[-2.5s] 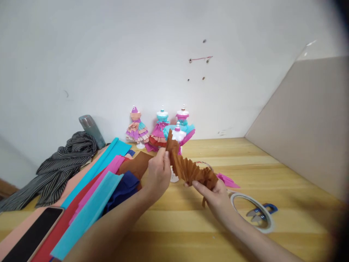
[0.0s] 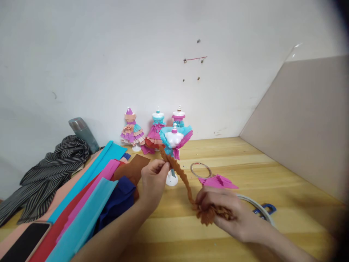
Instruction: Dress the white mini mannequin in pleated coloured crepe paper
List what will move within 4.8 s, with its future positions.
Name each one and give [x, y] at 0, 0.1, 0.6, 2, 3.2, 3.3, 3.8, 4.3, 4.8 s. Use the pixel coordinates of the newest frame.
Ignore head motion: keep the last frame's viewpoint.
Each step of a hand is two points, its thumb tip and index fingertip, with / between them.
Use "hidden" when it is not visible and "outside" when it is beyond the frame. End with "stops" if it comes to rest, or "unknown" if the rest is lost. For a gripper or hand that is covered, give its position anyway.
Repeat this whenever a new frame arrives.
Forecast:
brown pleated crepe paper strip: [190, 195] [187, 200] [189, 170] [175, 193] [185, 180] [186, 193] [170, 198] [173, 195] [174, 193]
left hand: [169, 164]/[170, 171] [168, 167]/[169, 175] [168, 159]/[168, 167] [165, 167]/[163, 177] [164, 166]/[163, 177] [164, 167]/[166, 176] [170, 162]/[174, 164] [169, 155]/[172, 160] [170, 159]/[172, 162]
right hand: [206, 210]/[205, 217] [208, 211]/[206, 218] [212, 178]/[210, 179] [186, 203]/[182, 167] [186, 172]/[183, 173] [189, 163]/[188, 163] [172, 154]/[173, 143] [172, 150]/[172, 151] [173, 152]/[172, 152]

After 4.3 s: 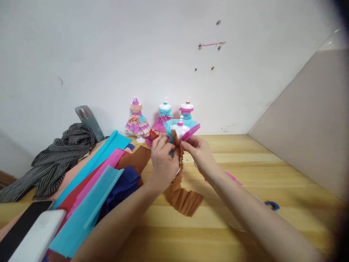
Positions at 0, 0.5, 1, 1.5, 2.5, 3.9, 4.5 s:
brown pleated crepe paper strip: [177, 185] [179, 184] [180, 183] [181, 183] [180, 182] [179, 178] [179, 174]
left hand: [175, 147]/[178, 152] [175, 151]/[178, 154] [176, 148]/[177, 152] [176, 147]/[178, 152] [174, 147]/[175, 154] [175, 146]/[175, 152] [175, 147]/[171, 150]

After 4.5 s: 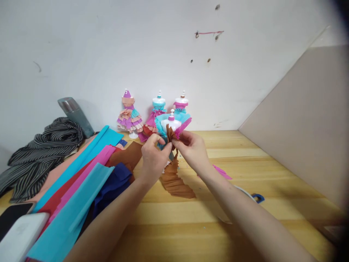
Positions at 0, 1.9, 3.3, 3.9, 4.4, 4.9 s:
left hand: [168, 144]/[163, 147] [172, 142]/[167, 131] [172, 143]/[172, 135] [172, 142]/[169, 131] stops
right hand: [173, 141]/[168, 137] [171, 139]/[169, 135] [179, 129]/[178, 136] [177, 149]/[183, 145] [179, 141]/[178, 142] [176, 137]/[178, 139]

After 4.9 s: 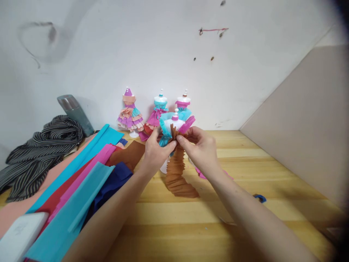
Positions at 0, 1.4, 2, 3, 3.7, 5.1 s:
white mini mannequin with blue and pink paper fans: [173, 134] [177, 132] [179, 129] [175, 132] stops
left hand: [175, 142]/[170, 129] [174, 122]/[180, 116] [177, 129]/[178, 134] [166, 131]/[167, 137] [171, 137]/[171, 145] [173, 138]/[172, 135]
right hand: [178, 137]/[180, 138] [174, 142]/[174, 135] [174, 141]/[174, 139] [174, 141]/[173, 136] [175, 140]/[173, 136] [176, 139]/[176, 131]

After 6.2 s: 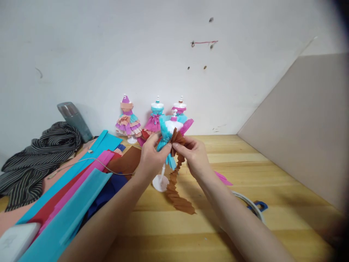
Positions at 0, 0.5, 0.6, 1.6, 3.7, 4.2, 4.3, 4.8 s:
brown pleated crepe paper strip: [174, 177] [171, 179] [171, 179] [171, 179] [202, 166] [194, 158] [197, 157] [183, 176]
white mini mannequin with blue and pink paper fans: [171, 140] [170, 139] [170, 139] [170, 139] [158, 143] [162, 142] [162, 142] [158, 149]
left hand: [170, 144]/[171, 135] [168, 145]/[168, 134] [168, 145]/[165, 131] [168, 146]/[170, 145] [158, 148]/[166, 146] [159, 146]/[169, 145] [162, 146]/[170, 146] [169, 151]/[168, 153]

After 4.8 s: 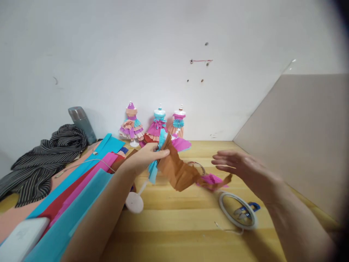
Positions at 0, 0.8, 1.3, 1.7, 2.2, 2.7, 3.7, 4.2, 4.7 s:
brown pleated crepe paper strip: [184, 173] [195, 189] [196, 186] [196, 185] [200, 187] [196, 177] [195, 181] [196, 186] [194, 184]
white mini mannequin with blue and pink paper fans: [162, 150] [181, 164] [181, 166] [181, 165] [186, 166] [182, 161] [190, 160] stops
left hand: [172, 151]/[171, 154] [187, 175]/[185, 172] [186, 185]/[189, 170] [187, 185]/[188, 171] [197, 183]/[194, 175] [190, 173]/[189, 168] [195, 177]/[196, 168] [193, 171]/[194, 168] [192, 171]/[192, 170]
right hand: [236, 159]/[219, 155] [195, 167]/[198, 172] [201, 167]/[201, 167] [203, 174]/[204, 168] [202, 169]/[203, 161] [206, 169]/[207, 170] [202, 171]/[206, 179] [206, 171]/[208, 183] [203, 176]/[205, 184]

